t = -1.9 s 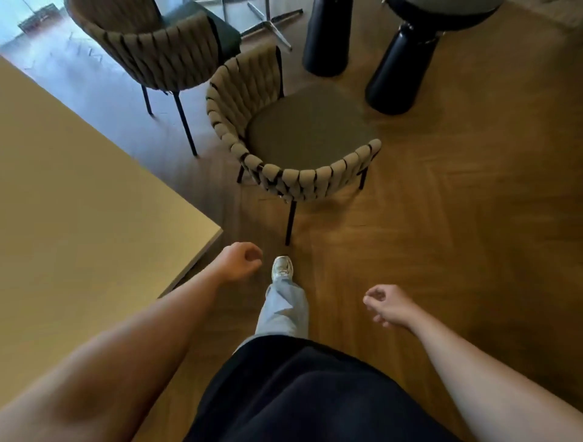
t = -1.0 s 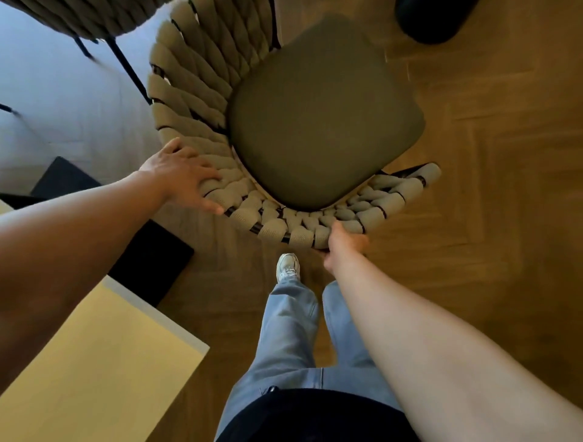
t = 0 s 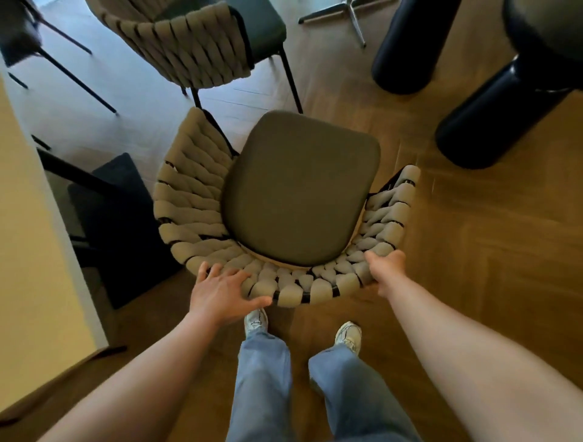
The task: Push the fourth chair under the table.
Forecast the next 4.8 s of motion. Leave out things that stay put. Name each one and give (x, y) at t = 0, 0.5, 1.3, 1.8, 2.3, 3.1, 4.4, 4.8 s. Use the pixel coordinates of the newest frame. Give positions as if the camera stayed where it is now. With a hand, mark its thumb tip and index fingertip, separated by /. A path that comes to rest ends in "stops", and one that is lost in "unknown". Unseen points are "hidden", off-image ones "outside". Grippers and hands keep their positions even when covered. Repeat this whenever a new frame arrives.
woven-back chair with olive-brown seat: (293, 199) (293, 197) (266, 186) (271, 173) (277, 164) (280, 172) (249, 164) (242, 140)
left hand: (272, 296)/(251, 269) (196, 231)/(179, 225) (193, 255)/(170, 251) (233, 259)/(208, 270) (244, 242)/(218, 262) (265, 257)/(241, 267) (312, 222)/(306, 252) (309, 186)/(315, 216)
right hand: (367, 250)/(386, 251) (351, 258)/(377, 276) (336, 237)/(352, 235) (358, 189)/(369, 191) (364, 163)/(377, 166) (363, 186)/(374, 183) (312, 113)/(315, 106) (290, 89)/(291, 82)

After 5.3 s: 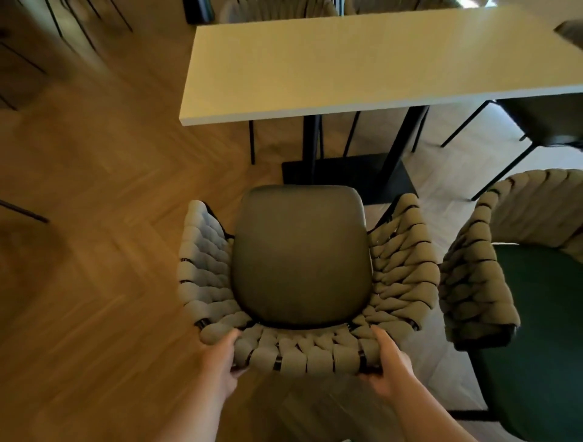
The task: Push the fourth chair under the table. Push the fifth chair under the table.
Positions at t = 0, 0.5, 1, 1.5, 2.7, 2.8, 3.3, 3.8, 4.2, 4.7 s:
woven-back chair with olive-brown seat: (302, 266) (303, 277) (307, 282) (305, 279) (305, 276) (305, 278) (307, 266) stops
left hand: (242, 333)/(224, 330) (251, 360)/(230, 353) (260, 381)/(248, 372) (257, 374)/(245, 366) (256, 367)/(244, 360) (256, 375)/(248, 370) outside outside outside outside
right hand: (366, 323)/(374, 341) (375, 352)/(385, 359) (382, 363)/(393, 375) (373, 365)/(383, 371) (373, 359)/(382, 369) (375, 369)/(381, 374) outside outside outside outside

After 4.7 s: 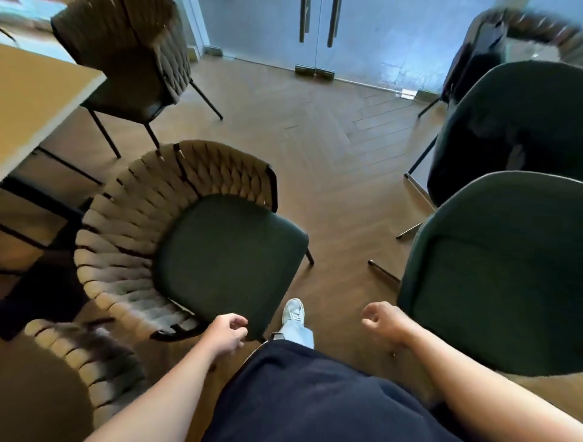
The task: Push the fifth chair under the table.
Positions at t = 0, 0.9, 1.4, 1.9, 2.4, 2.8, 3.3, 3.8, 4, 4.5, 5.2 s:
woven-back chair with dark green seat: (219, 255) (219, 255) (219, 255) (219, 255) (225, 246) (224, 232) (220, 215) (204, 199) (198, 198) stops
left hand: (241, 333)/(246, 328) (271, 154)/(270, 156) (247, 130)/(248, 128) (223, 128)/(226, 124) (199, 148)/(208, 155) (210, 134)/(214, 141) (235, 122)/(239, 128) (253, 125)/(257, 127) (256, 134)/(261, 138) (259, 156)/(266, 168) (258, 148)/(259, 153)
right hand: (362, 322)/(363, 319) (339, 119)/(338, 122) (259, 91)/(256, 93) (182, 114)/(179, 122) (167, 157)/(162, 162) (179, 143)/(171, 147) (208, 125)/(203, 125) (232, 119)/(231, 118) (239, 124)/(241, 121) (234, 125)/(238, 121) (215, 117)/(214, 116)

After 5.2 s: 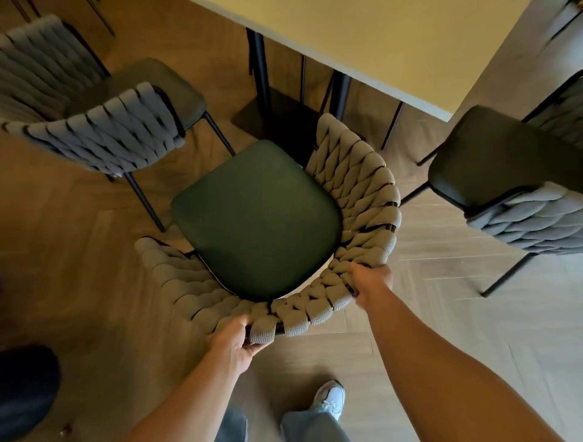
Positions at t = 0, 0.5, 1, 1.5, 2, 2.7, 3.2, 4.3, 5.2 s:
woven-back chair with dark green seat: (264, 226) (268, 225) (262, 222) (265, 222) (240, 210) (209, 201) (208, 193) (251, 181) (265, 176)
left hand: (260, 321)/(260, 322) (191, 286)/(188, 284) (181, 282)/(173, 278) (194, 280)/(191, 278) (144, 229)/(150, 221) (105, 206)/(109, 191) (107, 192)/(115, 188) (151, 171)/(158, 168) (169, 159)/(174, 158)
right hand: (345, 262)/(358, 262) (287, 297)/(307, 305) (259, 306)/(270, 316) (272, 301)/(286, 313) (197, 278)/(215, 301) (140, 256)/(154, 277) (166, 250)/(171, 271) (227, 237)/(242, 247) (240, 222)/(256, 232)

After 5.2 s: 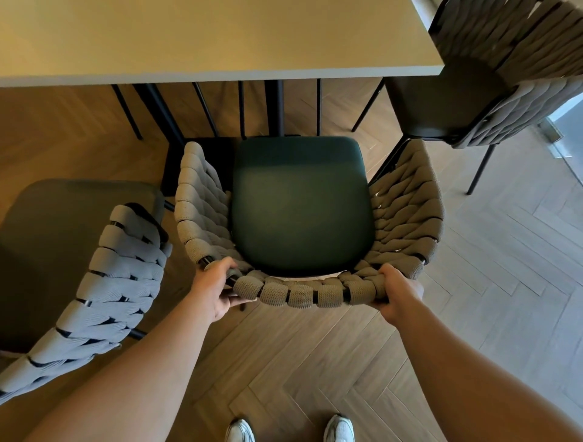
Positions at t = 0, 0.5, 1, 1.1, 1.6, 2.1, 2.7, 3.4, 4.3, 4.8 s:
woven-back chair with olive-brown seat: (59, 273) (59, 273) (59, 273) (59, 273) (59, 273) (53, 275) (76, 255) (104, 225) (99, 224) (94, 224)
woven-back chair with dark green seat: (302, 217) (296, 207) stops
left hand: (237, 270)/(230, 265) (215, 272)/(217, 271) outside outside outside outside outside outside outside outside
right hand: (376, 271)/(390, 269) (358, 293)/(358, 299) (194, 410)/(193, 421) (132, 415)/(132, 423) outside/(10, 398) outside outside/(27, 358) (59, 286)/(92, 288) (45, 290)/(79, 291) (29, 296)/(48, 303)

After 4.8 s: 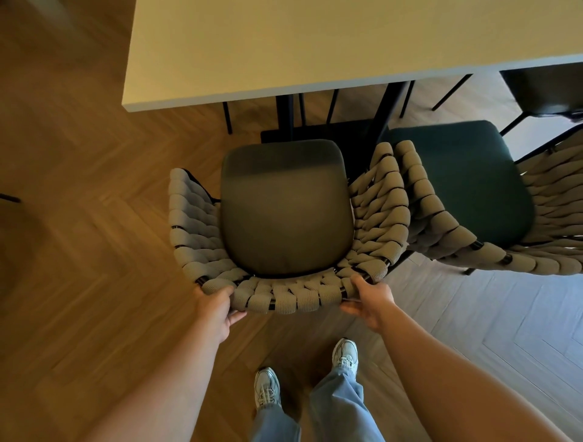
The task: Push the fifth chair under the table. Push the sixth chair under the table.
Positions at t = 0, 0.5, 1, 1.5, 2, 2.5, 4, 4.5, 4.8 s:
woven-back chair with olive-brown seat: (288, 219) (283, 206) (283, 206) (283, 206) hidden hidden hidden hidden hidden
left hand: (233, 292)/(212, 278) (260, 346)/(266, 326) (373, 373)/(379, 361) outside outside outside outside outside outside
right hand: (350, 279)/(353, 285) (374, 371)/(375, 373) outside outside outside outside outside outside outside

